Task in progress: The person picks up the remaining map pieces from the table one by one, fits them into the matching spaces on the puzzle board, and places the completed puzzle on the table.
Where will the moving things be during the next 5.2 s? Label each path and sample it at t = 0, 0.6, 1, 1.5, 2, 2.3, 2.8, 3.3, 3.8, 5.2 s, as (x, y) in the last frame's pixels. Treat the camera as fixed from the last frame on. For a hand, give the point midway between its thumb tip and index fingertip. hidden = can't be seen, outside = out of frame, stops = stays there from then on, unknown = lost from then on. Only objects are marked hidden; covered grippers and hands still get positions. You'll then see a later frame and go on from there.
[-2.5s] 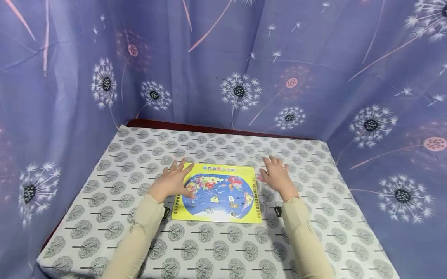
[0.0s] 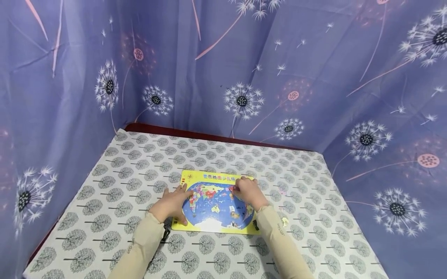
small pink-purple map piece: (282, 193) (282, 193) (282, 193) (284, 189) (285, 191) (283, 192) (283, 188) (267, 185) (255, 184) (238, 193)
right hand: (237, 192) (236, 193) (254, 188) (283, 191) (285, 193) (285, 193) (283, 190) (269, 188) (256, 187) (240, 196)

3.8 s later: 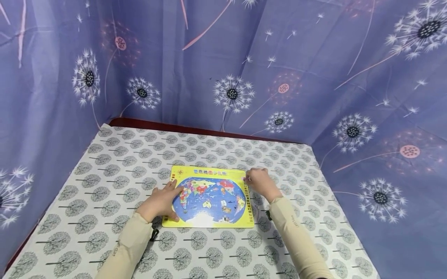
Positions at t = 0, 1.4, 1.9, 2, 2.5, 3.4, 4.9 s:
small pink-purple map piece: (247, 179) (229, 188) stops
thin curved pink map piece: (258, 212) (258, 212) (258, 212) (258, 212) (258, 212) (258, 212) (254, 203)
right hand: (247, 181) (231, 191) (232, 191) (233, 192) (231, 191) (254, 197) (253, 206)

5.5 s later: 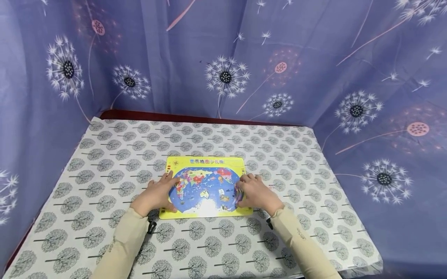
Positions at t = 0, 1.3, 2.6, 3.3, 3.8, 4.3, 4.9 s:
tiny map piece: hidden hidden (254, 184) (252, 184) (249, 183) (233, 183) (228, 182)
right hand: (238, 198) (250, 187) (257, 186) (255, 189) (251, 188) (237, 186) (231, 186)

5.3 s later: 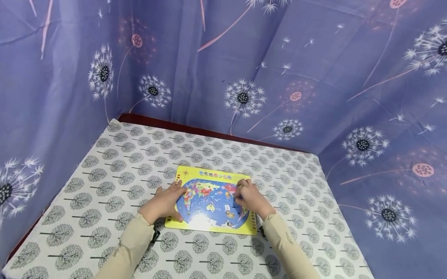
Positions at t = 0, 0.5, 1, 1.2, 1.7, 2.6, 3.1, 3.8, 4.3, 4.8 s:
tiny pale map piece: hidden hidden (276, 204) (276, 205) (268, 202) (243, 200) (243, 201) (243, 205) stops
right hand: (239, 200) (262, 204) (276, 208) (277, 208) (269, 206) (245, 203) (244, 203) (266, 209) (280, 220) (279, 223)

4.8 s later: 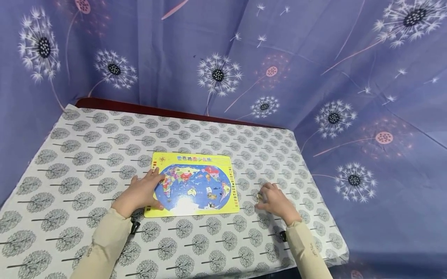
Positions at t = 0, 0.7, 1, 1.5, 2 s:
yellow-green map piece: (261, 197) (241, 192) (232, 190) (227, 190) (227, 190)
right hand: (259, 201) (240, 196) (231, 193) (228, 193) (227, 193)

